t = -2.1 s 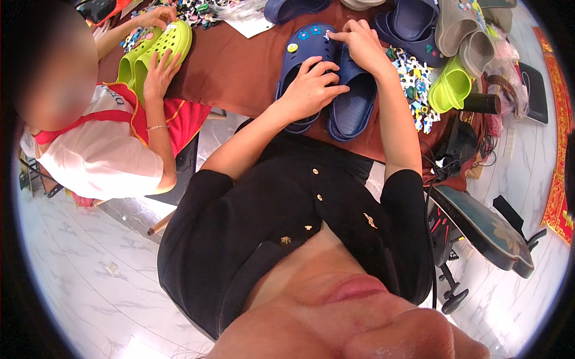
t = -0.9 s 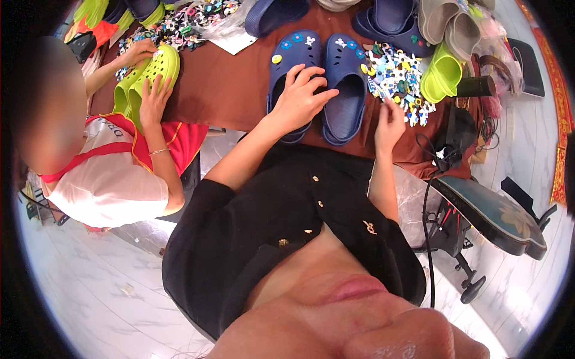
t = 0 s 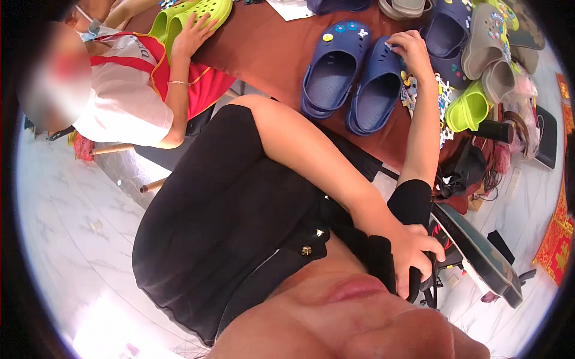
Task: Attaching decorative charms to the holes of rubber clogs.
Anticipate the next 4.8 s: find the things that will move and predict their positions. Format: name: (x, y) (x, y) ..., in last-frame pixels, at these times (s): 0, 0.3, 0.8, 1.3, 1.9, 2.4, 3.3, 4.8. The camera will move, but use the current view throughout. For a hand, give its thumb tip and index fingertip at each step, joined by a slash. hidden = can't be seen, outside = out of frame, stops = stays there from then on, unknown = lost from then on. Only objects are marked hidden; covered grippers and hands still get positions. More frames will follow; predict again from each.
left hand: (381, 301)/(391, 295) (375, 307)/(388, 293) (371, 302)/(381, 289) (366, 303)/(373, 301) (359, 310)/(369, 297) (360, 305)/(371, 294) (368, 304)/(378, 289) (383, 292)/(379, 272)
right hand: (393, 48)/(388, 40) (386, 45)/(387, 38) (402, 41)/(406, 42) (421, 113)/(420, 114) (421, 115)/(422, 115) (418, 113)/(419, 114) (414, 111)/(415, 112) (411, 110)/(412, 112)

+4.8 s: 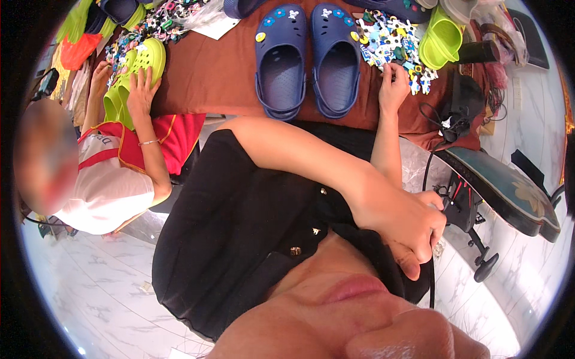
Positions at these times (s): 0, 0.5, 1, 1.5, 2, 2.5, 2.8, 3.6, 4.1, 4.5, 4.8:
colorful oblong charm: hidden hidden hidden hidden (388, 37) (341, 25) (329, 23) (327, 25) stops
left hand: (400, 280)/(396, 256) (309, 72)/(301, 70) (314, 73)/(325, 51) (313, 71)/(325, 51) (312, 70)/(324, 52) stops
right hand: (385, 66)/(387, 67) (392, 64)/(394, 62) (382, 33)/(379, 26) (381, 36)/(380, 28) (389, 41)/(394, 37) (342, 22)/(337, 17) (328, 22)/(322, 14) (334, 25)/(331, 22) (350, 28)/(333, 25) (337, 28)/(332, 22) (333, 30)/(329, 21)

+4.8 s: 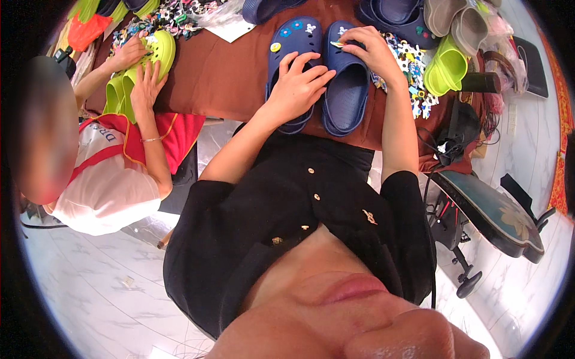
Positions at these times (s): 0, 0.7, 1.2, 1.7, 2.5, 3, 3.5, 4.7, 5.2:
right hand: (345, 49)/(343, 40) (398, 38)/(399, 39) (373, 53)/(372, 43) (390, 54)/(391, 46) (383, 65)/(386, 58) (421, 88)/(426, 81) (403, 55)/(404, 46) (348, 46)/(346, 39) (357, 49)/(344, 44)

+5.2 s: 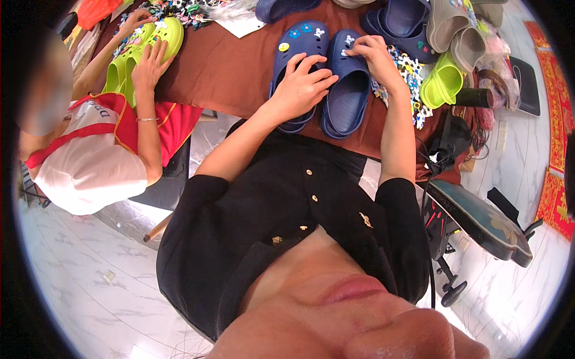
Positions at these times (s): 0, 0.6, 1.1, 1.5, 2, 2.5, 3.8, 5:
right hand: (360, 57)/(348, 51) (403, 109)/(404, 104) (384, 105)/(384, 102) (378, 101)/(379, 100) (388, 91)/(389, 88) (396, 47)/(394, 46) (325, 51)/(327, 45) (370, 64)/(373, 56)

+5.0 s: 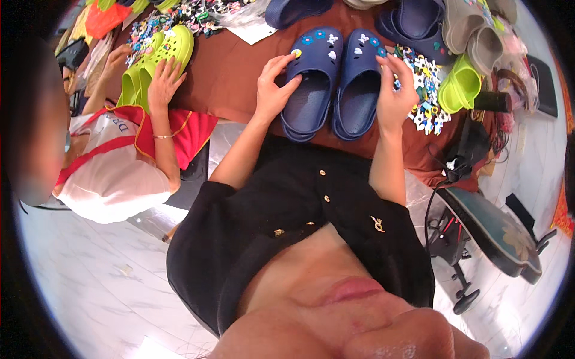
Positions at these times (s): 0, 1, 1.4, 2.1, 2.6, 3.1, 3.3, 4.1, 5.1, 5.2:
pair of cream decorated clogs: hidden (366, 184) (366, 184) (358, 176) (374, 178) (376, 179) (380, 180) hidden hidden hidden
left hand: (299, 77)/(294, 56) (255, 60)/(255, 50) unknown
right hand: (386, 69)/(388, 60) (354, 200)/(351, 200) (353, 183)/(346, 185) (353, 176)/(347, 177) (360, 179)/(367, 180) (363, 180)/(373, 179) (365, 180)/(375, 177) (369, 129)/(372, 123) (353, 71)/(346, 68) (358, 72)/(350, 68)

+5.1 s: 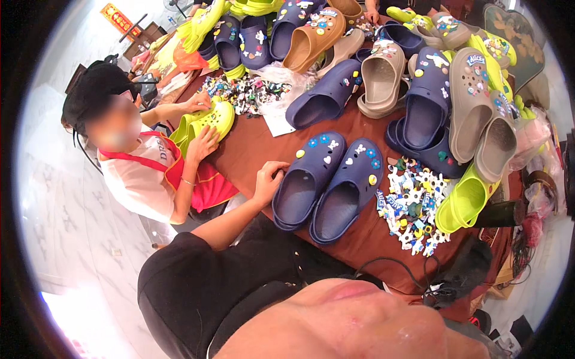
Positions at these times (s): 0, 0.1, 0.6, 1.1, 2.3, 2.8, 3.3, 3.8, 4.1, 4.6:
left hand: (282, 172)/(287, 166) (283, 173)/(289, 168) (293, 167)/(297, 159) (298, 165)/(302, 154) (296, 166)/(300, 157) stops
right hand: (377, 183)/(372, 179) (381, 185)/(376, 180) (404, 227)/(398, 219) (400, 252)/(398, 244) (393, 252)/(395, 246) unknown

